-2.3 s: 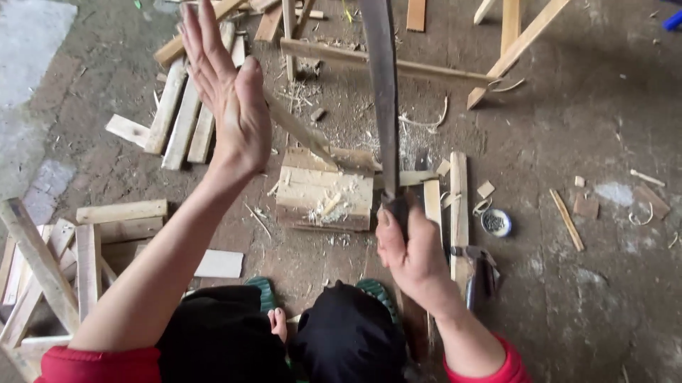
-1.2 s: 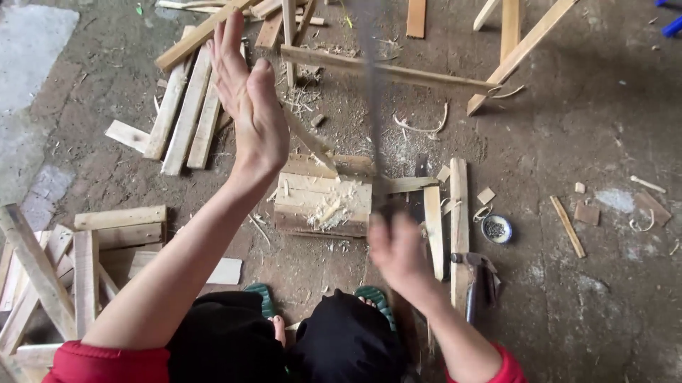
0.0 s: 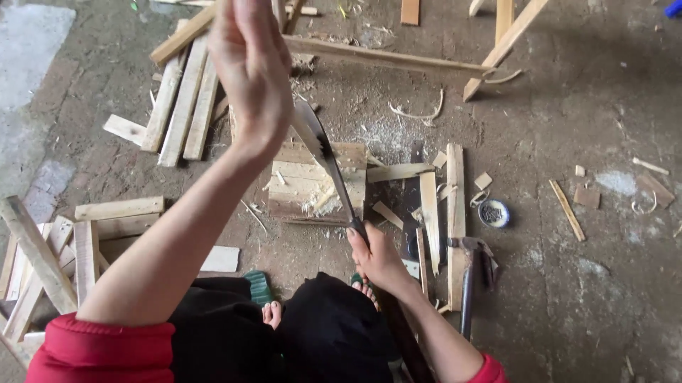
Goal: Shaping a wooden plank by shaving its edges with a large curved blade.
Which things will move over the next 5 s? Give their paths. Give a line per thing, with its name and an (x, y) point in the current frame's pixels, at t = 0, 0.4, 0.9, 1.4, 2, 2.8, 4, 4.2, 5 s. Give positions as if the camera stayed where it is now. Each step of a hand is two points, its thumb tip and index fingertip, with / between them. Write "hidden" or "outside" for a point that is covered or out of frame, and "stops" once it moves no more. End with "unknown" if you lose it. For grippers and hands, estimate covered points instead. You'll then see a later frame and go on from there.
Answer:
large curved blade with long handle: (343, 195) (346, 197) (347, 197) (348, 205) (350, 196) (359, 191) (344, 196) (411, 156) (352, 201)
tapered wooden plank: (302, 128) (302, 123) (296, 126) (297, 135) (296, 127) (290, 142) (271, 139) (270, 140) (309, 136)
left hand: outside (203, 9)/(252, 44) (209, 12)/(255, 53) (217, 20)/(267, 56) (218, 21)/(269, 56) (222, 13)/(250, 50) (181, 33)/(218, 62) (182, 30)/(219, 56) (246, 17)/(279, 44)
right hand: (348, 234)/(349, 243) (354, 236)/(358, 250) (351, 237)/(354, 247) (352, 239)/(357, 252) (354, 238)/(358, 246) (370, 216)/(360, 232) (357, 237)/(357, 249) (402, 217)/(393, 222) (359, 243)/(367, 259)

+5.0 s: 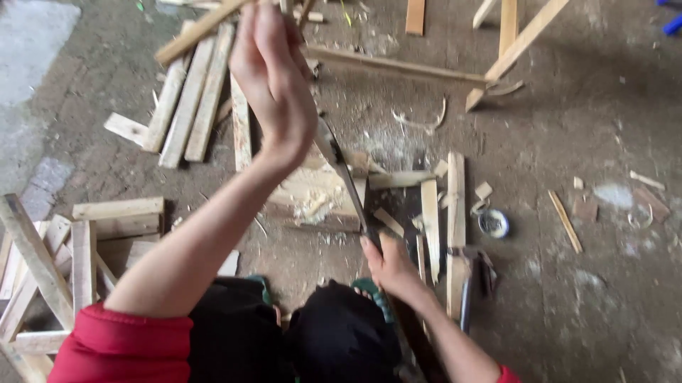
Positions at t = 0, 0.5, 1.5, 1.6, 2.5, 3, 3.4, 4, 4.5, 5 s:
large curved blade with long handle: (356, 201) (359, 206) (359, 214) (355, 209) (360, 188) (354, 206) (356, 201) (342, 199) (343, 198) (342, 191)
tapered wooden plank: (322, 138) (332, 151) (347, 165) (345, 172) (322, 141) (322, 147) (313, 134) (305, 125) stops
left hand: (265, 15)/(296, 42) (322, 4)/outside (323, 28)/(354, 51) (328, 32)/(354, 59) (272, 1)/(302, 43) (275, 16)/(310, 53) (255, 3)/(293, 38) (231, 1)/(273, 44) (217, 1)/(260, 44) (218, 6)/(272, 46)
right hand: (362, 244)/(370, 260) (369, 244)/(365, 265) (364, 249)/(368, 257) (359, 250)/(362, 259) (368, 232)/(365, 246) (358, 238)/(359, 253) (359, 233)/(358, 241) (349, 242)/(351, 247) (348, 237)/(352, 247) (348, 229)/(350, 230)

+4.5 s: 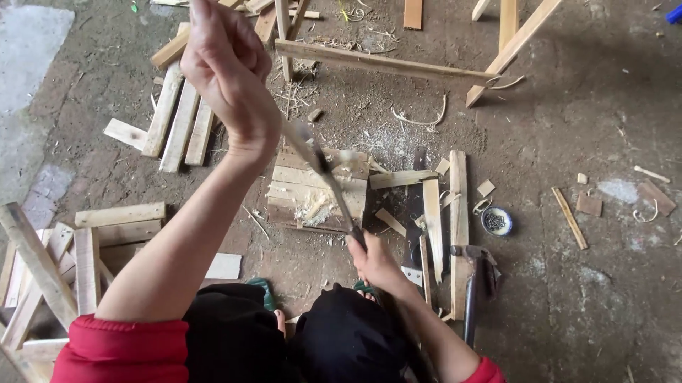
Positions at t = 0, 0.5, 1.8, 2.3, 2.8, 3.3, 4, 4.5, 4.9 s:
large curved blade with long handle: (341, 202) (340, 195) (371, 174) (371, 168) (373, 168) (365, 176) (343, 205) (344, 209) (369, 196)
tapered wooden plank: (290, 133) (294, 134) (304, 138) (307, 143) (305, 148) (300, 140) (290, 129) (296, 138) (303, 154)
left hand: (204, 17)/(251, 56) (206, 22)/(262, 58) (237, 26)/(277, 61) (240, 23)/(283, 62) (243, 16)/(282, 57) (233, 20)/(274, 59) (211, 13)/(246, 42) (226, 30)/(269, 67) (244, 35)/(283, 72)
right hand: (347, 241)/(351, 251) (347, 233)/(349, 234) (365, 224)/(366, 228) (365, 222)/(366, 222) (366, 213)/(367, 220) (363, 222)/(364, 229) (348, 242)/(353, 249) (349, 247)/(352, 253) (363, 245)/(360, 237)

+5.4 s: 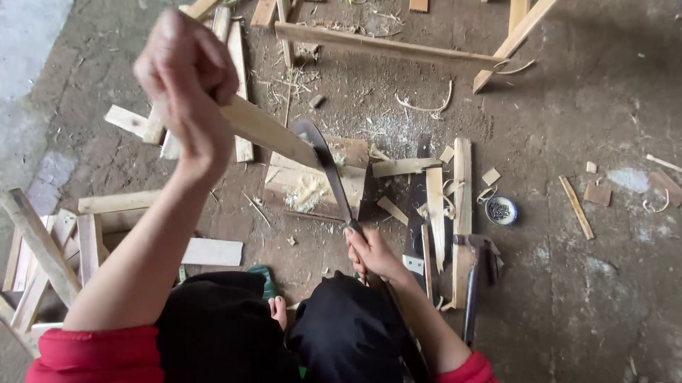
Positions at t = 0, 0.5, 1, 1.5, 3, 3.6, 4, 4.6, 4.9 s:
large curved blade with long handle: (341, 199) (335, 203) (339, 201) (344, 200) (348, 184) (353, 187) (391, 148) (357, 173) (347, 185)
tapered wooden plank: (261, 128) (253, 147) (260, 144) (266, 137) (302, 122) (306, 118) (304, 113) (305, 114) (302, 106)
left hand: (173, 33)/(219, 73) (113, 88)/(164, 105) (146, 84)/(188, 111) (147, 67)/(189, 88) outside/(284, 40) outside/(294, 35) outside/(288, 37) outside/(274, 45) outside/(272, 30)
right hand: (347, 232)/(349, 246) (342, 237)/(349, 244) (352, 237)/(362, 244) (355, 235)/(360, 240) (352, 221)/(354, 230) (355, 213)/(357, 228) (387, 200)/(379, 207) (361, 208)/(361, 222) (350, 214)/(352, 226)

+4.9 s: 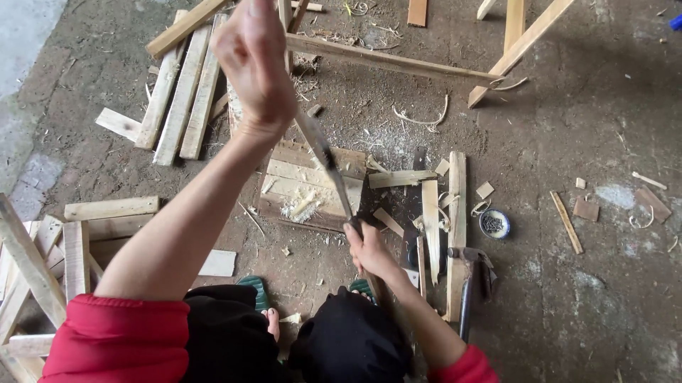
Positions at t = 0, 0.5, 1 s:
large curved blade with long handle: (343, 198) (380, 167) (348, 195)
right hand: (345, 227)/(347, 239) (369, 215)/(369, 218) (350, 224)/(351, 235)

